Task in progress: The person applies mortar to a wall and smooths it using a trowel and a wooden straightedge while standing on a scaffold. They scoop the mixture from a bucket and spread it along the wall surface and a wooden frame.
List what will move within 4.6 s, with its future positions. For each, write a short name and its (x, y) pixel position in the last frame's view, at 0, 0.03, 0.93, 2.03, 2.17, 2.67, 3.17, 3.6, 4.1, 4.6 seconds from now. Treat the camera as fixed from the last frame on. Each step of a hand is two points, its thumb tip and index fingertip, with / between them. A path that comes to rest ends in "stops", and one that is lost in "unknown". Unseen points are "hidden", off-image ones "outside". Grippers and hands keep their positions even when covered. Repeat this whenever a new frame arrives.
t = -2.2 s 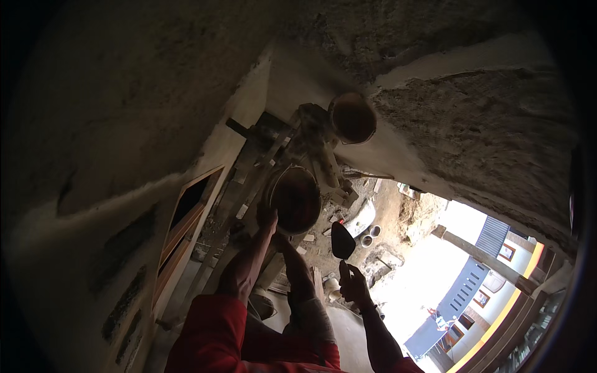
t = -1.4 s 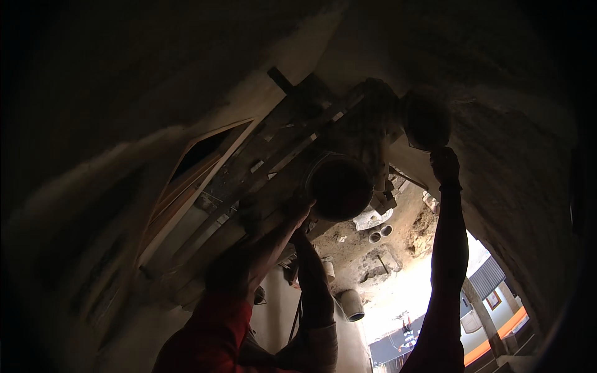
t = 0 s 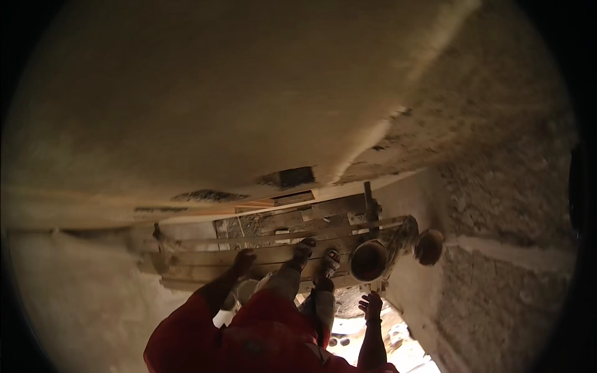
long wooden straightedge: (289, 235) (289, 235) (289, 235) (289, 235) (289, 235) (258, 239) (267, 239) (268, 237) (268, 232) (233, 246)
left hand: (261, 253)/(260, 247) (261, 252)/(259, 246) (252, 295)/(250, 292) (256, 237)/(251, 240) (256, 231)/(247, 237) (261, 234)/(258, 236) (255, 240)/(254, 240) (243, 236)/(243, 236) (234, 231)/(236, 232) (226, 236)/(230, 238)
right hand: (373, 293)/(375, 289) (375, 292)/(376, 287) (389, 260)/(389, 261) (321, 235)/(317, 222) (327, 235)/(321, 222) (325, 236)/(322, 230) (312, 238)/(310, 232) (305, 235)/(301, 230) (301, 231)/(298, 226) (306, 251)/(299, 239)

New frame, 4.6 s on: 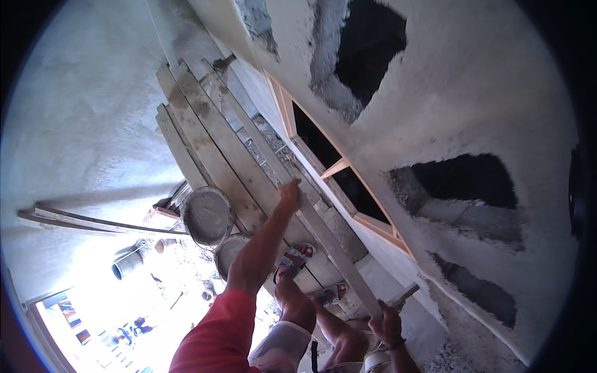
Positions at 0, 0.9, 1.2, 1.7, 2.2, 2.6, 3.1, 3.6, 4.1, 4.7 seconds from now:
long wooden straightedge: (303, 205) (345, 290) (366, 322) (382, 359) (427, 355) (447, 312) (339, 195) (270, 197) (224, 199) (204, 178)
left hand: (303, 178)/(299, 181) (351, 273)/(351, 274) (362, 272)/(364, 274) (386, 329)/(394, 298) (420, 368)/(431, 358) (432, 353)/(435, 335) (422, 314)/(430, 293) outside/(418, 314) outside (220, 325)/(217, 245)
right hand: (374, 322)/(382, 303) outside outside outside (427, 372)/(433, 371) outside/(399, 365) (353, 320)/(356, 318) (355, 294)/(334, 283) (351, 273)/(341, 263) (348, 282)/(341, 272)

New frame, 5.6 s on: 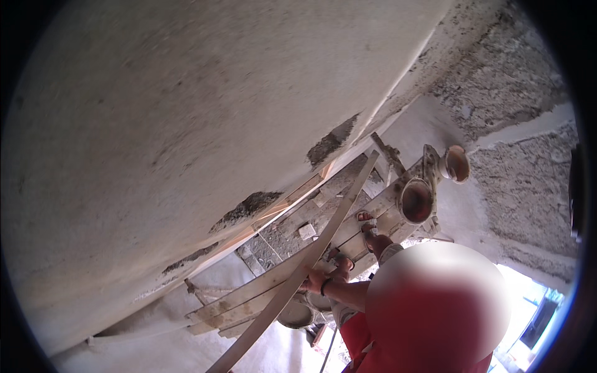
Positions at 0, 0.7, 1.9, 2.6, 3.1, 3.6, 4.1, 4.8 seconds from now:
long wooden straightedge: (294, 283) (320, 248) (312, 188) (314, 180) stops
left hand: (217, 372)/(209, 372) (200, 342)/(194, 346) (250, 230)/(252, 225) (244, 230)/(246, 225) (242, 227)/(243, 221) (234, 234)/(234, 229) (238, 228)/(238, 223) (240, 225)/(241, 220)
right hand: (303, 265)/(298, 268) (352, 211)/(345, 213) (353, 155)/(349, 156) (351, 152)/(346, 154) (358, 146)/(353, 146) (353, 145)/(347, 146) (358, 140)/(358, 140) (362, 138)/(357, 137)

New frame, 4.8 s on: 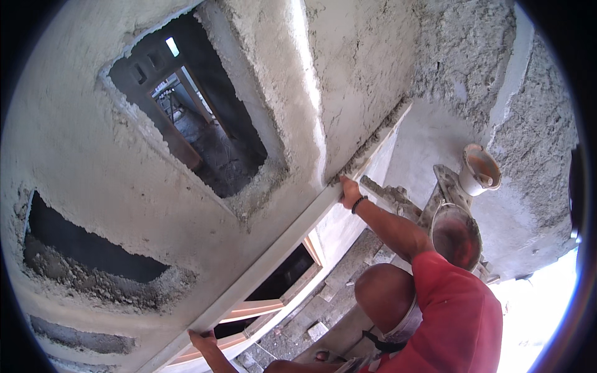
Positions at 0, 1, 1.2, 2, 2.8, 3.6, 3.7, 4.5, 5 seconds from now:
long wooden straightedge: (277, 254) (257, 270) (258, 271) (225, 283) (270, 348) (267, 354) (267, 355) (310, 308) (313, 300)
left hand: (185, 329)/(190, 323) (141, 357)/(148, 352) (138, 358)/(145, 354) (113, 367)/(121, 363) outside outside outside (223, 359)/(233, 358) (252, 343)/(259, 339)
right hand: (340, 175)/(334, 178) (318, 191)/(312, 197) (315, 190)/(315, 199) (289, 191)/(284, 197) (362, 241)/(348, 245) (360, 266)/(345, 271) (359, 266)/(344, 272) (350, 253)/(342, 259) (347, 254)/(341, 258)

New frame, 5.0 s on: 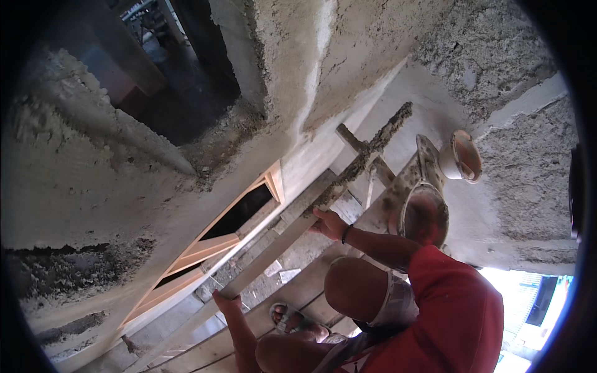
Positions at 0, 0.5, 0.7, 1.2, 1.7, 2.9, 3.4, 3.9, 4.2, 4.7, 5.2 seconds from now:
long wooden straightedge: (273, 251) (270, 234) (272, 228) (285, 225) (270, 233) (259, 247) (264, 244) (262, 242) (266, 241) (266, 238) (264, 244)
wooden-handled trowel: hidden (468, 171) (468, 171) (470, 166) (482, 155) (312, 225) (341, 195) (353, 180) (360, 184) (425, 226) (332, 214)
left hand: (212, 291)/(219, 285) (212, 278)/(218, 275) (217, 274)/(216, 273) (233, 271)/(223, 271) (214, 275)/(217, 269) (218, 274)/(224, 268) (219, 273)/(224, 267) (217, 274)/(222, 268) (217, 273)/(221, 268) (217, 273)/(222, 267) (213, 279)/(218, 273)
right hand: (313, 209)/(306, 210) (312, 223)/(311, 219) (380, 210)/(363, 201) (464, 164)/(468, 166) (493, 161)/(494, 157) (332, 248)/(330, 231) (348, 221)/(353, 205) (359, 205)/(364, 189) (367, 211)/(373, 196) (429, 256)/(422, 247) (350, 234)/(352, 221)

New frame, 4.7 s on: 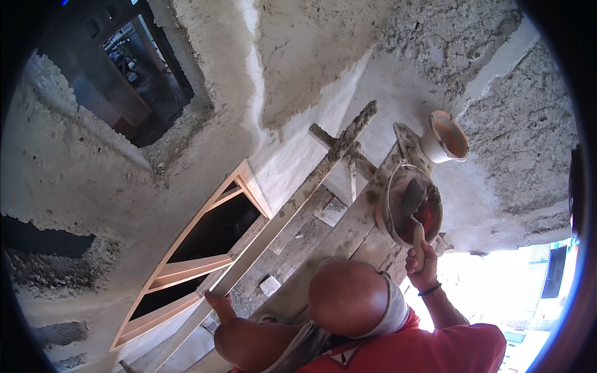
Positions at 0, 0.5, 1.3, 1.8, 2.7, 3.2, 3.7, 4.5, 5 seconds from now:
long wooden straightedge: (254, 251) (252, 258) (250, 265) (247, 262) (250, 262) (246, 264) (247, 264) (247, 264) (253, 257)
wooden-handled trowel: (414, 210) (311, 211) (339, 165) (339, 165) (406, 204) (320, 198) (339, 155) (330, 156) (412, 206)
left hand: (205, 290)/(211, 284) (202, 297)/(207, 291) (199, 304)/(204, 300) stops
right hand: (425, 242)/(416, 235) (334, 232)/(335, 219) (346, 187)/(351, 177) (345, 188)/(350, 176) (414, 230)/(412, 220) (346, 224)/(350, 210) (347, 175)/(353, 166) (341, 184)/(346, 171) (419, 234)/(417, 222)

